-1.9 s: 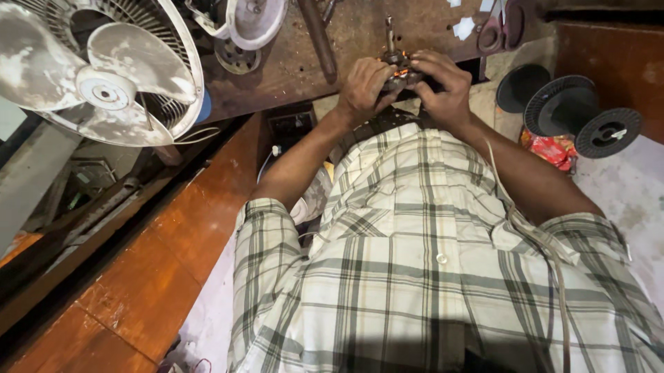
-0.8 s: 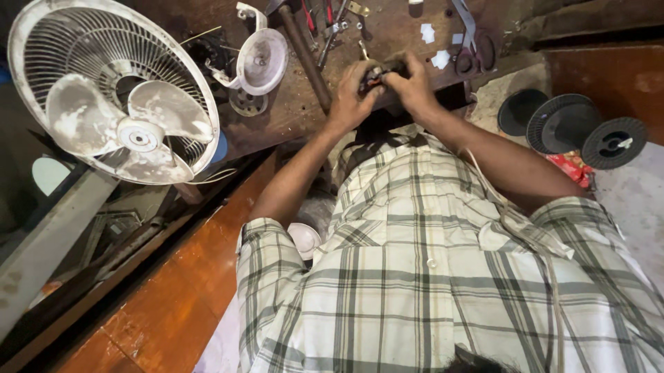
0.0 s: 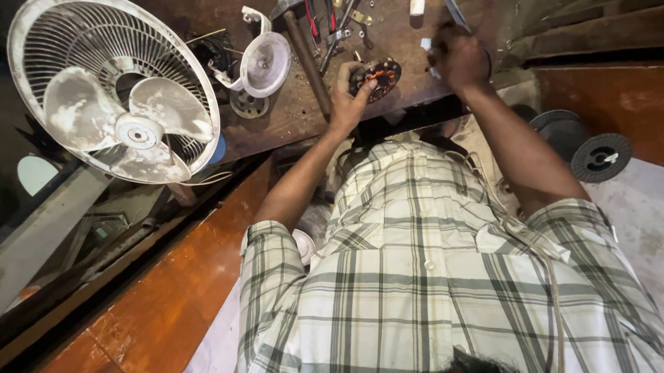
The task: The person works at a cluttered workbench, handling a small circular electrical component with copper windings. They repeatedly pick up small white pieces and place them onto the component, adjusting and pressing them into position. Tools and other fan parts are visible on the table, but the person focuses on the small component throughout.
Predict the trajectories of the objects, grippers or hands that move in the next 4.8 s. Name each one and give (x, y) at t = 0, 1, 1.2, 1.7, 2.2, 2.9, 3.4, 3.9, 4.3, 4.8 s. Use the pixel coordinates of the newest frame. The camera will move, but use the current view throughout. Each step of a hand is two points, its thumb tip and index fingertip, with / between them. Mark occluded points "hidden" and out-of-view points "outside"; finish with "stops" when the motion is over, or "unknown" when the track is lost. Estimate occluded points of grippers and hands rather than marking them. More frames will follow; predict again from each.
round motor stator with copper windings: (376, 79) (375, 82) (377, 79) (378, 80) (380, 78) (386, 110) (383, 99) (379, 82) stops
small white insulation piece: (427, 45) (373, 86) (379, 75) (377, 74) hidden hidden hidden hidden hidden hidden
left hand: (375, 79)/(363, 64) (379, 82)/(376, 62) (380, 81)/(378, 60) (380, 79)/(378, 67) (383, 79)/(377, 65) (385, 123)/(384, 105) (383, 115)/(379, 90) (375, 88)/(364, 72) (378, 85)/(367, 66) (377, 82)/(365, 59)
right hand: (433, 50)/(435, 41) (390, 90)/(384, 83) (395, 78)/(391, 73) (397, 75)/(391, 67) (395, 81)/(386, 71) (401, 119)/(391, 97) (391, 103)/(386, 85) (432, 68)/(438, 41) (409, 89)/(434, 44) (411, 103)/(407, 90)

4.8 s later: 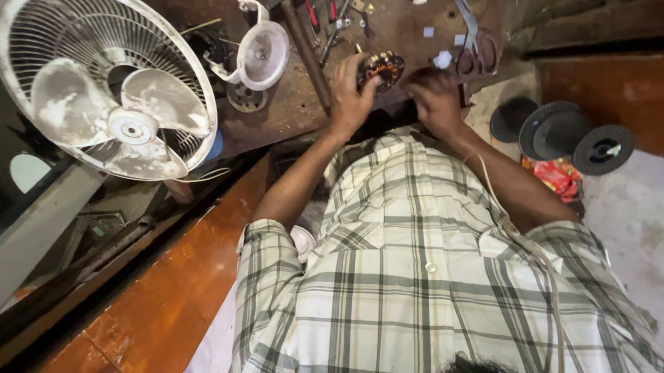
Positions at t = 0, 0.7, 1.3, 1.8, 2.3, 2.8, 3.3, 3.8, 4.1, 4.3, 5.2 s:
small white insulation piece: hidden hidden hidden hidden hidden hidden (428, 58) (418, 92) stops
small white insulation piece: hidden hidden hidden hidden hidden hidden hidden (428, 53) (430, 51) (430, 53) (393, 68)
left hand: (378, 76)/(365, 52) (386, 61)/(389, 52) (386, 58)/(389, 52) (388, 63)/(388, 55) (386, 62)/(383, 57) (376, 78)/(368, 56) (376, 83)/(368, 61) (380, 80)/(373, 57) (382, 79)/(374, 55) (381, 79)/(373, 55) (389, 73)/(386, 54)
right hand: (412, 98)/(409, 84) (403, 60)/(402, 50) (401, 56)/(398, 51) (398, 54)/(396, 50) (398, 70)/(393, 53) (437, 55)/(428, 47) (441, 63)/(439, 51) (434, 58)/(432, 47) (438, 58)/(438, 42) (434, 55)/(438, 44) (401, 68)/(396, 64)

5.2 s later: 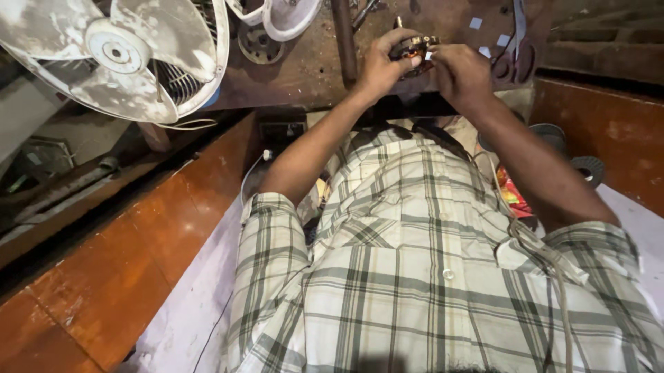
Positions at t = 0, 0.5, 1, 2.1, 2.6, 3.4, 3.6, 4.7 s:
round motor stator with copper windings: (414, 55) (413, 57) (416, 54) (413, 53) (406, 97) (408, 58) (403, 56) (415, 59)
left hand: (419, 60)/(421, 38) (416, 59)/(420, 40) (417, 59)/(417, 41) (420, 57)/(417, 36) (396, 114)/(399, 91) (403, 61)/(405, 34) (404, 57)/(402, 32) (420, 86)/(395, 33)
right hand: (435, 59)/(433, 53) (437, 57)/(434, 48) (436, 62)/(426, 52) (434, 53)/(446, 30) (418, 111)/(418, 91) (453, 83)/(459, 67) (416, 108)/(429, 79) (392, 87)/(427, 47)

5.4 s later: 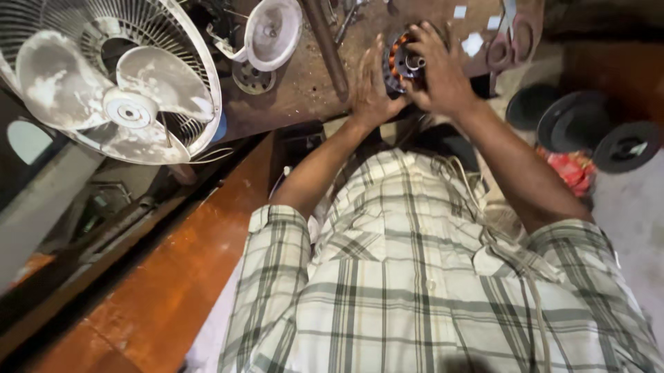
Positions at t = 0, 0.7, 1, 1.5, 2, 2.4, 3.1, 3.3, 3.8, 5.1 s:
round motor stator with copper windings: (409, 62) (407, 55) (407, 54) (407, 54) (411, 56) (412, 55) (411, 58) (413, 55) (417, 51) (403, 56)
left hand: (414, 86)/(379, 40) (410, 81)/(379, 41) (409, 79)/(377, 38) (408, 81)/(377, 43) (402, 80)/(380, 46) (401, 80)/(382, 44) (426, 85)/(383, 45) (428, 87)/(380, 40) (432, 83)/(386, 33) (417, 60)/(419, 38)
right hand: (405, 86)/(410, 49) (392, 75)/(408, 34) (388, 73)/(415, 33) (391, 73)/(410, 37) (397, 87)/(400, 70) (393, 80)/(433, 36) (405, 68)/(414, 45) (432, 63)/(434, 52) (423, 26)/(434, 10) (413, 63)/(415, 49)

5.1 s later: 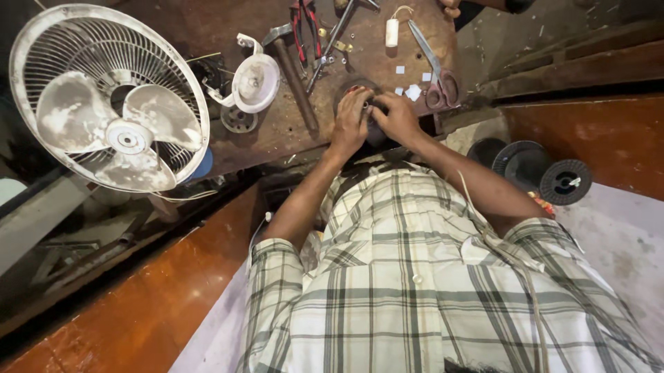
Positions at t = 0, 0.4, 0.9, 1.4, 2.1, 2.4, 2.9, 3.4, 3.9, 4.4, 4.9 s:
round motor stator with copper windings: (361, 104) (358, 105) (364, 109) (363, 111) (365, 98) (361, 98) (363, 92) (369, 86) stops
left hand: (372, 105)/(371, 89) (365, 110)/(367, 94) (369, 112)/(367, 101) (366, 103)/(364, 97) (342, 63)/(340, 61) (363, 93)/(353, 73) (368, 92)/(362, 71) (376, 93)/(368, 71) (369, 86)/(359, 71) (375, 87)/(366, 70) (372, 87)/(364, 64)
right hand: (370, 109)/(371, 99) (366, 110)/(366, 102) (444, 107)/(417, 75) (489, 82)/(433, 77) (394, 115)/(397, 102) (371, 108)/(361, 92) (382, 107)/(370, 89) (384, 102)/(377, 82) (384, 95)/(373, 78) (385, 99)/(375, 80) (378, 99)/(370, 83)

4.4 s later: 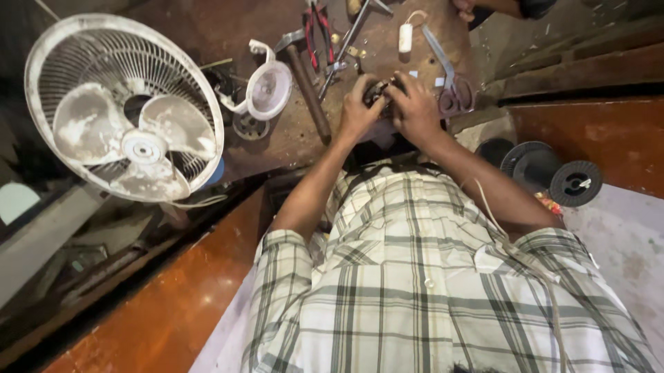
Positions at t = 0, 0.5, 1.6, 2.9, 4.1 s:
round motor stator with copper windings: (381, 94) (384, 93) (374, 106) stops
left hand: (388, 93)/(379, 77) (385, 94)/(377, 71) (364, 117)/(338, 88) (365, 119)/(338, 86) (367, 115)/(343, 87)
right hand: (398, 106)/(388, 87) (391, 106)/(384, 90) (395, 127)/(416, 91) (396, 110)/(414, 77) (393, 111)/(412, 69)

